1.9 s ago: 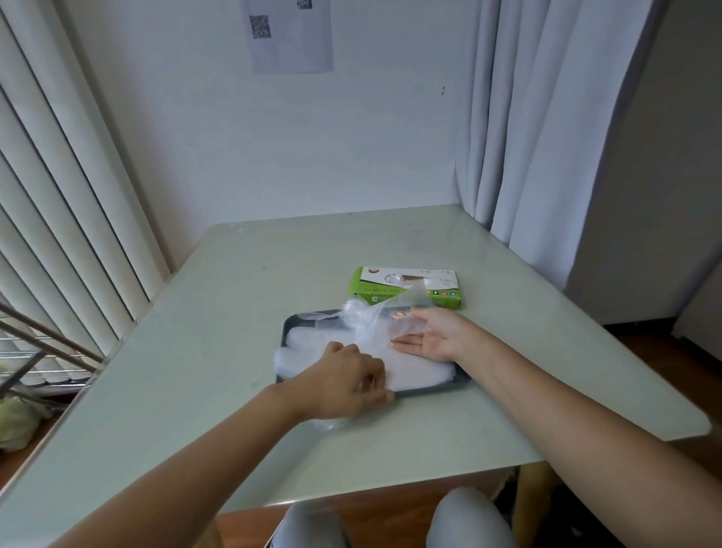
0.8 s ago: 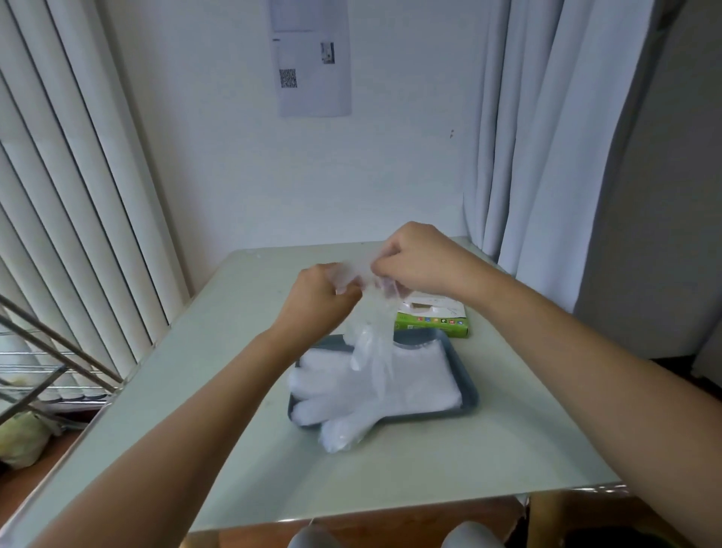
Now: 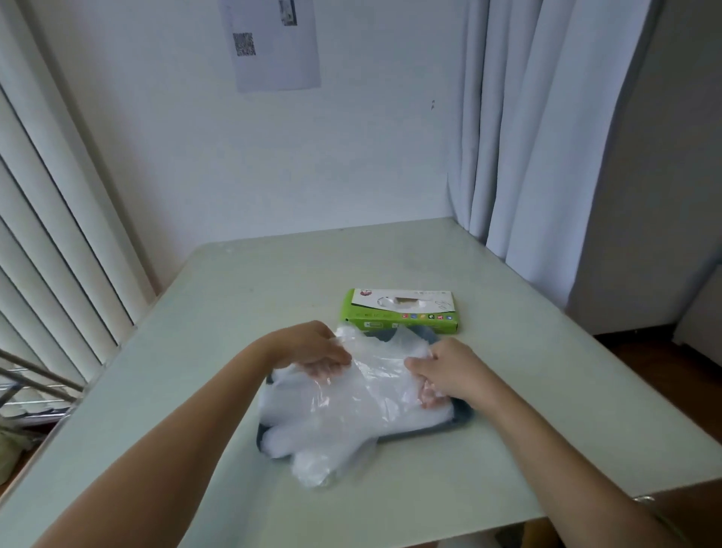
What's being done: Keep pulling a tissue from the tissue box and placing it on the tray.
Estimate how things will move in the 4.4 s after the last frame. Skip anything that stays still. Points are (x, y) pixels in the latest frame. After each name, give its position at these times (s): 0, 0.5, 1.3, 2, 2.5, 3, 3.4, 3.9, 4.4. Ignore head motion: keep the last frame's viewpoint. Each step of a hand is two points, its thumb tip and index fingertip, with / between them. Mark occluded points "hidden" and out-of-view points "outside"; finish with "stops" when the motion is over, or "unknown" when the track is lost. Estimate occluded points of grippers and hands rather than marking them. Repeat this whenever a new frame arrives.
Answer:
left hand: (346, 362)/(342, 369) (342, 318)/(339, 324) (398, 397)/(381, 352) (349, 437)/(328, 355) (279, 439)/(294, 358) (366, 304)/(363, 289) (388, 314)/(376, 288) stops
right hand: (410, 364)/(421, 380) (426, 379)/(424, 409) (394, 375)/(376, 354) (414, 401)/(410, 362) (418, 378)/(412, 350) (413, 305)/(405, 304) (401, 310)/(402, 312) (405, 309)/(408, 310) (408, 299)/(416, 304)

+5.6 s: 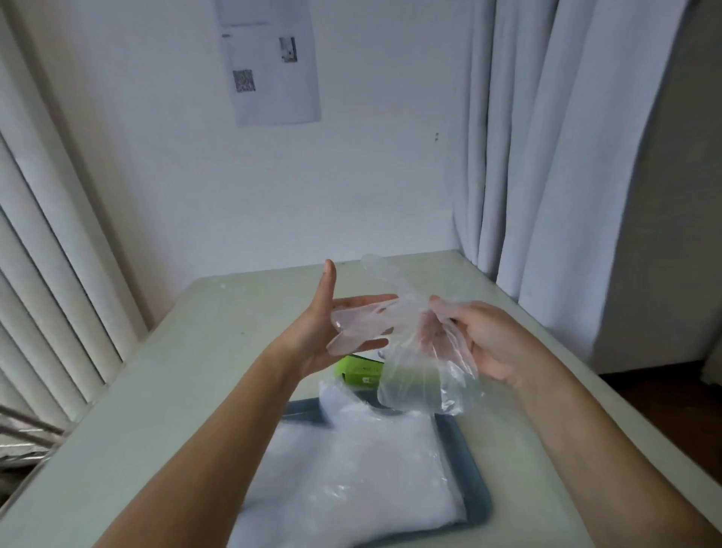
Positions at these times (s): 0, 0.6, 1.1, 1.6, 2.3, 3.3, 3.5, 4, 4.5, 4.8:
clear plastic glove: (412, 345) (358, 394) (351, 481) (327, 394) (344, 462) (361, 458) (364, 458) (344, 467) (344, 468) (363, 474)
left hand: (339, 266)/(393, 305) (333, 384)/(351, 389) (256, 345)/(282, 320) (297, 400)/(285, 417) (265, 418)/(258, 401) (361, 497)/(366, 474) (362, 500)/(368, 441) (336, 525)/(311, 424) (256, 514)/(281, 427) (315, 380)/(314, 344)
right hand: (428, 306)/(421, 331) (429, 380)/(385, 378) (311, 404)/(322, 428) (358, 346)/(358, 371) (406, 424)/(420, 444) (340, 407)/(338, 384) (345, 385)/(341, 361) (372, 520)/(361, 433) (401, 517)/(379, 430) (410, 365)/(407, 363)

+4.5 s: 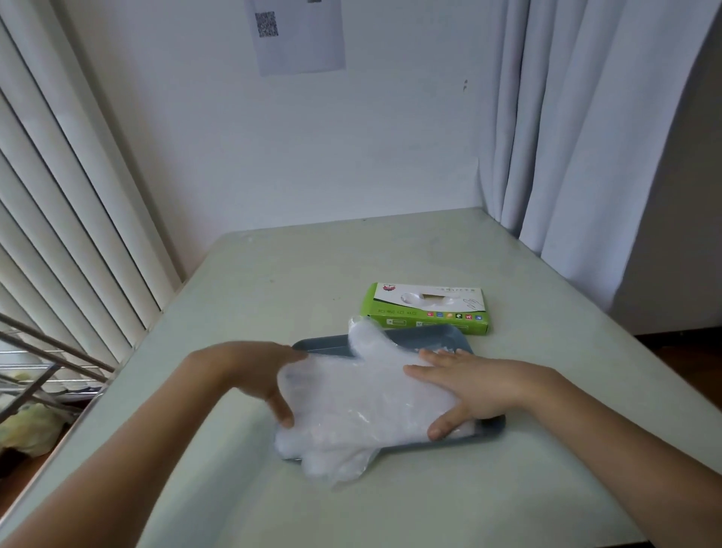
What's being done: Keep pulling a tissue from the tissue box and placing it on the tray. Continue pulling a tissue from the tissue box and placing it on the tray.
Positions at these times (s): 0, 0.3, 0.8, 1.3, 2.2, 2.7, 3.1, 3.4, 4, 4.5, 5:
clear plastic glove: (370, 398) (390, 399) stops
clear plastic glove: hidden hidden (417, 302) (417, 298) (423, 296) (420, 296) (431, 290) (444, 278) (442, 267) (438, 270) (438, 272)
left hand: (298, 421)/(315, 356) (346, 315)/(344, 286) (417, 308)/(405, 288) (419, 313)/(407, 282) (420, 313)/(407, 282) (419, 312)/(408, 281) (419, 312)/(406, 281) (421, 312)/(408, 281) (429, 273)/(424, 264) (432, 256)/(430, 263) (443, 251)/(443, 251)
right hand: (424, 430)/(403, 362) (434, 307)/(431, 306) (430, 305)/(438, 308) (428, 302)/(438, 303) (432, 290)/(432, 293) (426, 293)/(428, 295) (447, 268)/(446, 270) (455, 245)/(464, 247) (457, 247)/(459, 253) (451, 261)/(449, 264) (449, 255)/(446, 257)

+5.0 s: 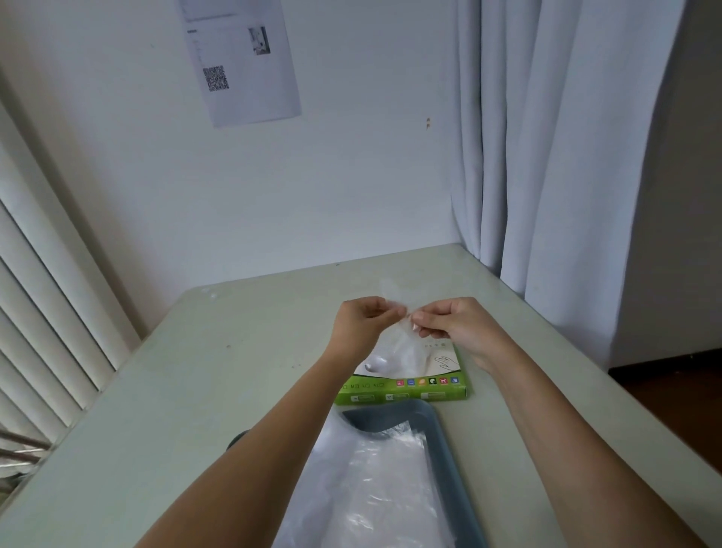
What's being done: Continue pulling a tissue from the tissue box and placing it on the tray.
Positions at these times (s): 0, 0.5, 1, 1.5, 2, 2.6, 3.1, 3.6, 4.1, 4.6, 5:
clear plastic glove: (400, 337) (403, 336) (406, 335) (419, 336) (444, 331) (430, 302) (410, 429) (309, 464) (274, 508) (310, 510) (321, 525)
left hand: (404, 311)/(405, 311) (411, 309)/(407, 316) (403, 311)/(402, 309) (402, 324)/(397, 327) (404, 357)/(427, 329) (414, 367)/(405, 368) (400, 360)/(414, 351) (320, 416)/(319, 427) (256, 434)/(230, 454) (220, 474)/(205, 471) (348, 481)/(356, 433)
right hand: (412, 316)/(409, 319) (407, 329)/(417, 324) (411, 335)/(417, 317) (445, 295)/(438, 305) (437, 293)/(452, 323) (452, 256)/(445, 279) (381, 372)/(412, 394) (365, 390)/(344, 385) (343, 393)/(342, 418) (391, 457)/(397, 483) (389, 450)/(396, 477)

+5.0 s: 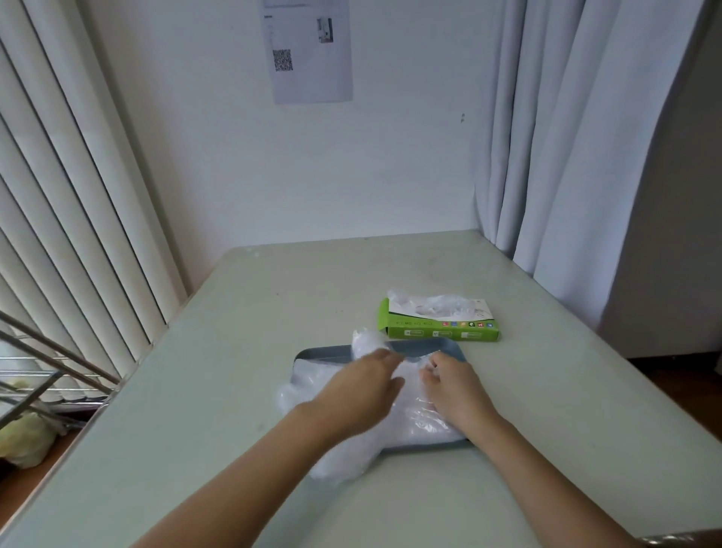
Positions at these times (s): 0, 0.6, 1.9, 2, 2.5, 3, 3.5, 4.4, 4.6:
clear plastic glove: (434, 305) (434, 305) (434, 305) (434, 305) (446, 288) (454, 248) (421, 327) (442, 364) (418, 379)
left hand: (402, 372)/(405, 346) (415, 411)/(394, 364) (344, 338)/(331, 313) (367, 327)/(355, 306) (445, 341)/(434, 318) (421, 263)/(446, 294) (410, 307)/(426, 317) (337, 340)/(324, 307) (410, 348)/(407, 290)
right hand: (425, 365)/(433, 378) (442, 358)/(443, 347) (427, 322)/(444, 294) (440, 313)/(458, 285) (463, 285)/(461, 299) (467, 258)/(461, 276) (429, 354)/(427, 336) (439, 298)/(447, 328) (380, 311)/(408, 336)

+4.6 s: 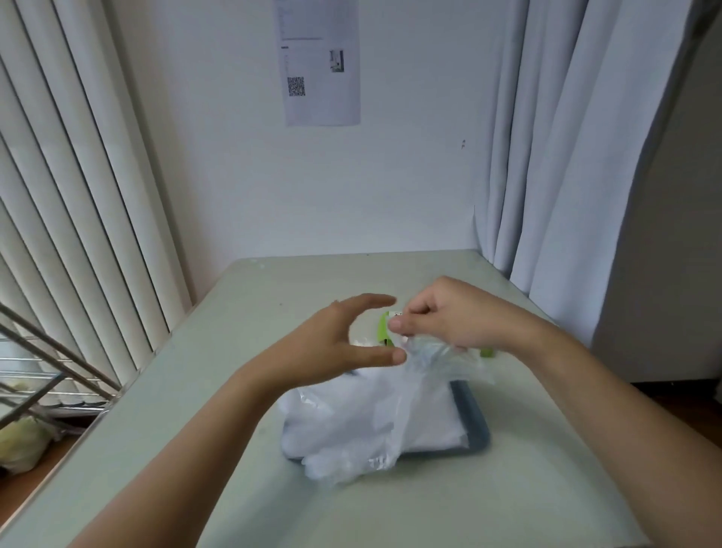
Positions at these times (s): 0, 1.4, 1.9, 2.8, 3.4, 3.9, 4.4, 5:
clear plastic glove: (412, 379) (382, 412) (375, 413) (365, 414) (379, 416) stops
clear plastic glove: hidden hidden hidden hidden (426, 324) (429, 329) (441, 315) (452, 313)
left hand: (406, 353)/(405, 301) (386, 356)/(383, 338) (418, 431)/(402, 377) (310, 447)/(318, 376) (386, 325)/(383, 310) (421, 333)/(416, 314) (424, 335)/(418, 317) (438, 254)/(440, 262)
right hand: (380, 319)/(404, 344) (417, 385)/(424, 400) (435, 360)/(434, 350) (417, 446)/(416, 373) (438, 330)/(440, 334) (442, 328)/(443, 333) (446, 296)/(449, 299) (456, 276)/(458, 288)

